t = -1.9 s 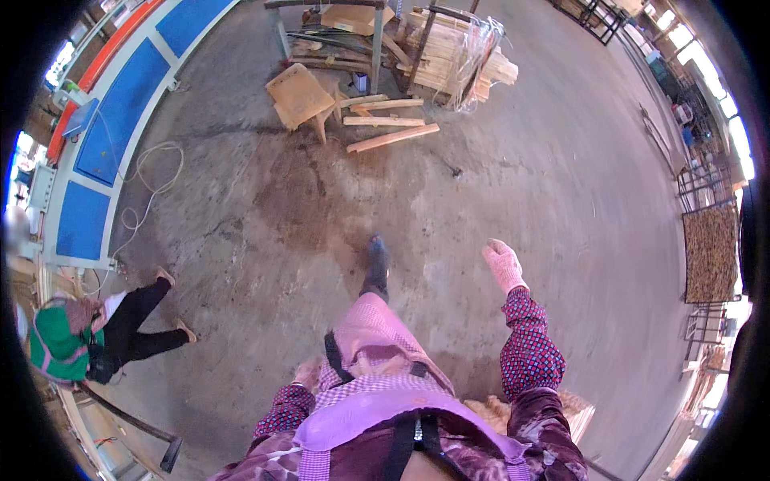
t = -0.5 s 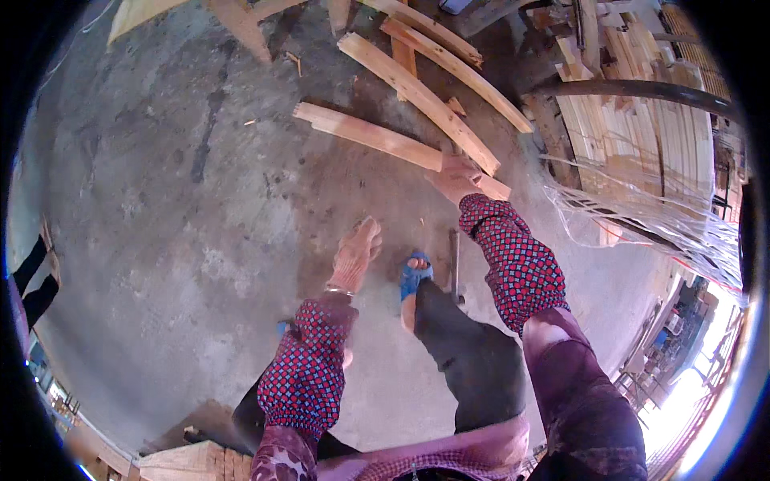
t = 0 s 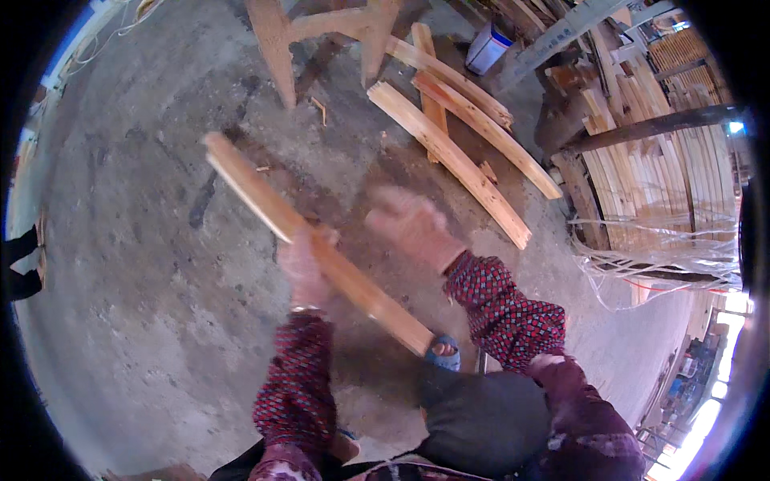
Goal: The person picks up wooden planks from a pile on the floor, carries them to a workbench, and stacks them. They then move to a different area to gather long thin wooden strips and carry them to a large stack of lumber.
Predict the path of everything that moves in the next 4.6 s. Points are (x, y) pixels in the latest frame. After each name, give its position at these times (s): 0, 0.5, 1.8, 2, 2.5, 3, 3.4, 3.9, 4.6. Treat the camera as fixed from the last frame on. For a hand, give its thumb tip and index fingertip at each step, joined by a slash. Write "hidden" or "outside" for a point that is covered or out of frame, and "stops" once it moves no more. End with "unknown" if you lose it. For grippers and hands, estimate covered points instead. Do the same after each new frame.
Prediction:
long wooden plank with notched end: (315, 256) (261, 282) (258, 278) (279, 257) (261, 240) (287, 270) (304, 246) (300, 251) (292, 259)
knotty wooden plank: (455, 160) (452, 176) (264, 166) stops
reddish broken wooden plank: (493, 132) (493, 132) (493, 132) (493, 132) (493, 131) (459, 178) (387, 217) (340, 227) (302, 235)
left hand: (304, 230)/(312, 225) (242, 250)/(246, 250) (222, 255)/(240, 244) (259, 229)/(266, 221) (252, 214)/(264, 207) (267, 246)/(282, 238) (302, 235)/(321, 229) (294, 238)/(311, 231) (299, 242)/(307, 252)
right hand: (373, 223)/(380, 194) (464, 201)/(461, 192) (423, 227)/(424, 221) (460, 206)/(462, 201) (509, 155)/(521, 146) (476, 211)/(469, 213) (424, 261)/(422, 262) (384, 263)/(376, 261) (332, 255)/(331, 251)

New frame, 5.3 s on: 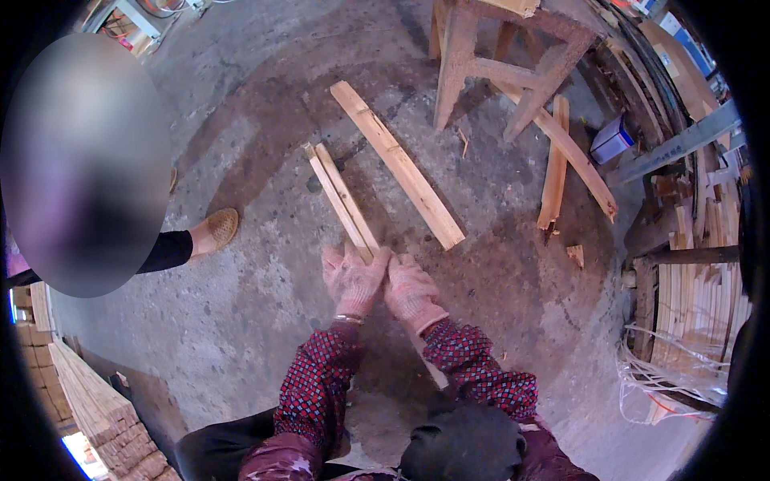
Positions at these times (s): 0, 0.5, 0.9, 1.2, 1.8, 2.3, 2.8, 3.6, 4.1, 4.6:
long wooden plank with notched end: (368, 265) (366, 267) (366, 267) (369, 271) (351, 280) (348, 281) (351, 281) (355, 280) (353, 291) (351, 286)
knotty wooden plank: (398, 164) (380, 148) (363, 144) (384, 133) (360, 168) stops
reddish broken wooden plank: (377, 256) (367, 249) (368, 249) (372, 252) (360, 258) (353, 259) (359, 259) (365, 257) (358, 273) (359, 265)
wooden plank with splintered end: (562, 141) (562, 141) (562, 141) (562, 141) (562, 141) (546, 138) (556, 183) (500, 230) (367, 210) (372, 254)
left hand: (381, 252)/(354, 250) (375, 249)/(343, 243) (378, 250)/(346, 245) (377, 248)/(343, 244) (363, 247)/(338, 246) (355, 248)/(326, 245) (360, 249)/(330, 243) (366, 250)/(341, 243) (361, 269)/(332, 261) (367, 264)/(334, 256)
right hand: (385, 276)/(390, 259) (426, 183)/(404, 182) (421, 191)/(389, 188) (405, 219)/(420, 183) (563, 203)/(587, 188) (571, 194)/(575, 189) (550, 219)/(537, 221) (505, 222)/(503, 220) (390, 233)/(397, 224) (350, 229)/(361, 226)

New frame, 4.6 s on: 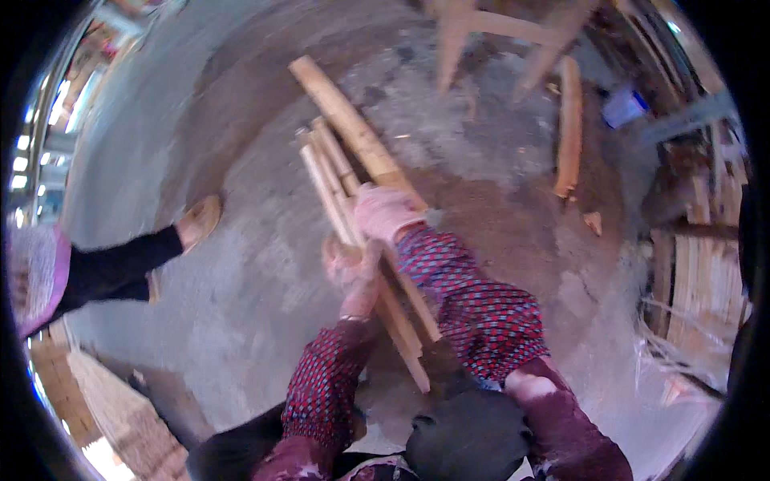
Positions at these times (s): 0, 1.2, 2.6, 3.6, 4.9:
long wooden plank with notched end: (360, 267) (353, 283) (366, 276) (321, 462) hidden
knotty wooden plank: (357, 132) (357, 132) (371, 150) outside outside
reddish broken wooden plank: (366, 244) (358, 260) (369, 255) (303, 423) hidden
wooden plank with splintered end: (380, 231) (365, 249) (372, 239) (305, 401) hidden
wooden plank with jagged pointed end: (570, 129) (570, 129) (366, 121) outside outside
left hand: (375, 243)/(340, 236) (375, 250)/(318, 234) (394, 257)/(356, 244) (259, 409)/(278, 363) unknown
right hand: (354, 206)/(367, 203) (527, 217)/(533, 195) (361, 142)/(383, 117) outside outside

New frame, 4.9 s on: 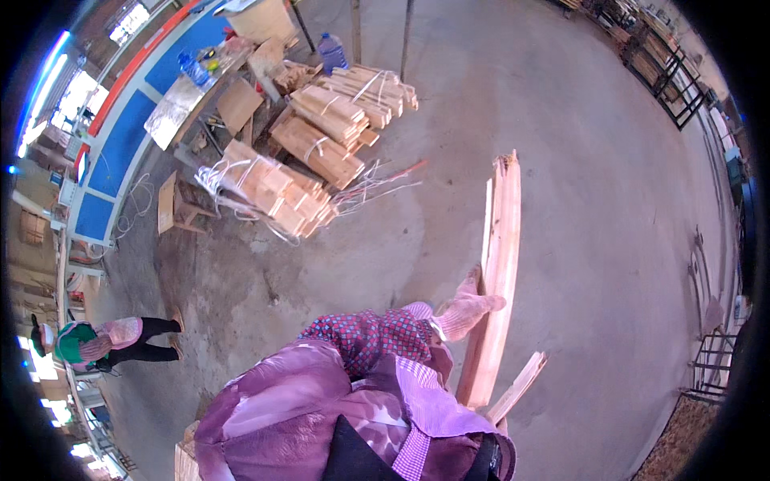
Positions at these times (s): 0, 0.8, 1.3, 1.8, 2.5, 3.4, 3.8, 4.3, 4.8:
long wooden plank with notched end: (487, 295) (625, 239) (678, 173) (701, 162) (708, 164) (710, 152) (713, 144) (713, 133) (709, 116)
knotty wooden plank: (510, 396) (651, 282) (662, 270) (692, 225) (710, 210) (719, 190) (718, 182) (720, 162) (718, 148)
reddish broken wooden plank: (497, 277) (623, 224) (679, 165) (702, 157) (709, 160) (710, 148) (713, 140) (712, 128) (708, 112)
wooden plank with splintered end: (504, 277) (625, 219) (680, 164) (704, 158) (710, 160) (711, 148) (713, 141) (713, 128) (708, 111)
wooden plank with jagged pointed end: (520, 387) (660, 271) (670, 269) (698, 223) (714, 210) (722, 190) (721, 181) (723, 160) (719, 146)
left hand: (505, 302)/(491, 266) (625, 217)/(617, 212) (680, 162)/(675, 155) (704, 165)/(699, 153) (711, 164)/(706, 153) (712, 152)/(707, 145) (715, 143)/(710, 135) (714, 132)/(710, 126) (710, 115)/(706, 108)
right hand: (488, 418)/(496, 411) (654, 285)/(655, 282) (667, 264)/(665, 270) (696, 220)/(696, 225) (713, 207)/(713, 215) (720, 192)/(723, 197) (720, 182)/(721, 188) (722, 163)/(723, 166) (719, 149)/(720, 151)

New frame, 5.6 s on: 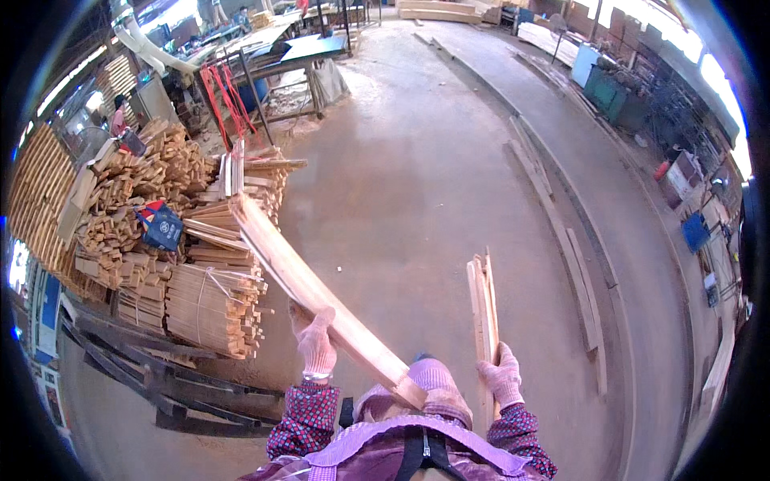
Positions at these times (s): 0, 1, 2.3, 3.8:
long wooden plank with notched end: (325, 325) (317, 119) (310, 45) (309, 50)
knotty wooden plank: (484, 343) (423, 126) (352, 40) (329, 49)
reddish broken wooden plank: (315, 299) (310, 119) (306, 46) (311, 52)
wooden plank with splintered end: (320, 291) (312, 114) (308, 44) (313, 50)
wooden plank with jagged pointed end: (493, 325) (425, 117) (352, 37) (331, 46)
left hand: (325, 310)/(299, 296) (318, 122)/(304, 123) (308, 43)/(300, 47) (313, 53)/(303, 55)
right hand: (477, 359)/(497, 342) (423, 129)/(433, 125) (350, 38)/(351, 41) (327, 45)/(333, 48)

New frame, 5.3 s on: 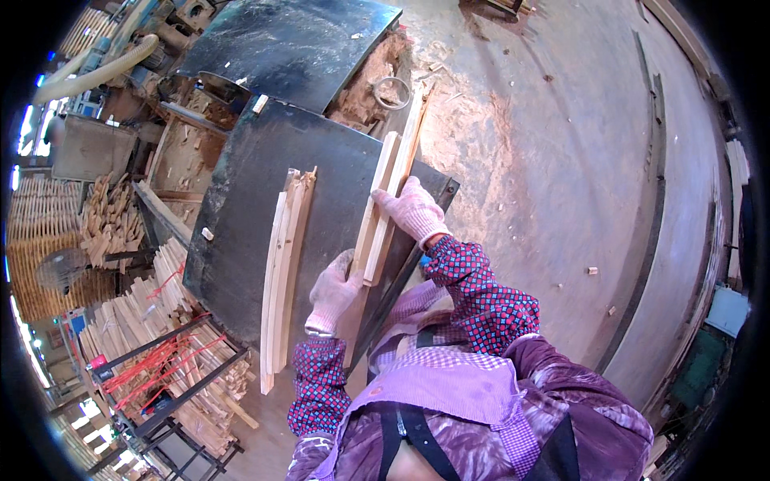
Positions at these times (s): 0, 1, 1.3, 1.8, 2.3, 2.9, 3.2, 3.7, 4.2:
knotty wooden plank: (366, 247) (387, 241) (389, 245) (389, 246) (382, 280) stops
reddish broken wooden plank: (282, 272) (282, 272) (282, 272) (282, 272) (282, 272) (283, 263) (285, 267) (284, 268) (297, 255)
wooden plank with splintered end: (291, 269) (291, 269) (291, 269) (291, 269) (291, 269) (295, 267) (320, 273) (315, 267) (315, 253)
wooden plank with jagged pointed end: (396, 192) (417, 185) (425, 184) (432, 189) (431, 197) stops
left hand: (363, 268)/(354, 251) (403, 271)/(372, 235) (406, 284)/(378, 241) (398, 273)/(381, 246) (382, 276)/(348, 252) (268, 278)/(251, 267) (325, 309)/(304, 289) (294, 285)/(272, 270) (308, 270)/(287, 256)
right hand: (378, 194)/(411, 189) (397, 189)/(421, 193) (407, 187)/(427, 197) (419, 206)/(436, 191) (402, 254)/(395, 228) (311, 259)/(299, 229) (332, 260)/(327, 245) (331, 270)/(327, 244) (312, 248)/(315, 244)

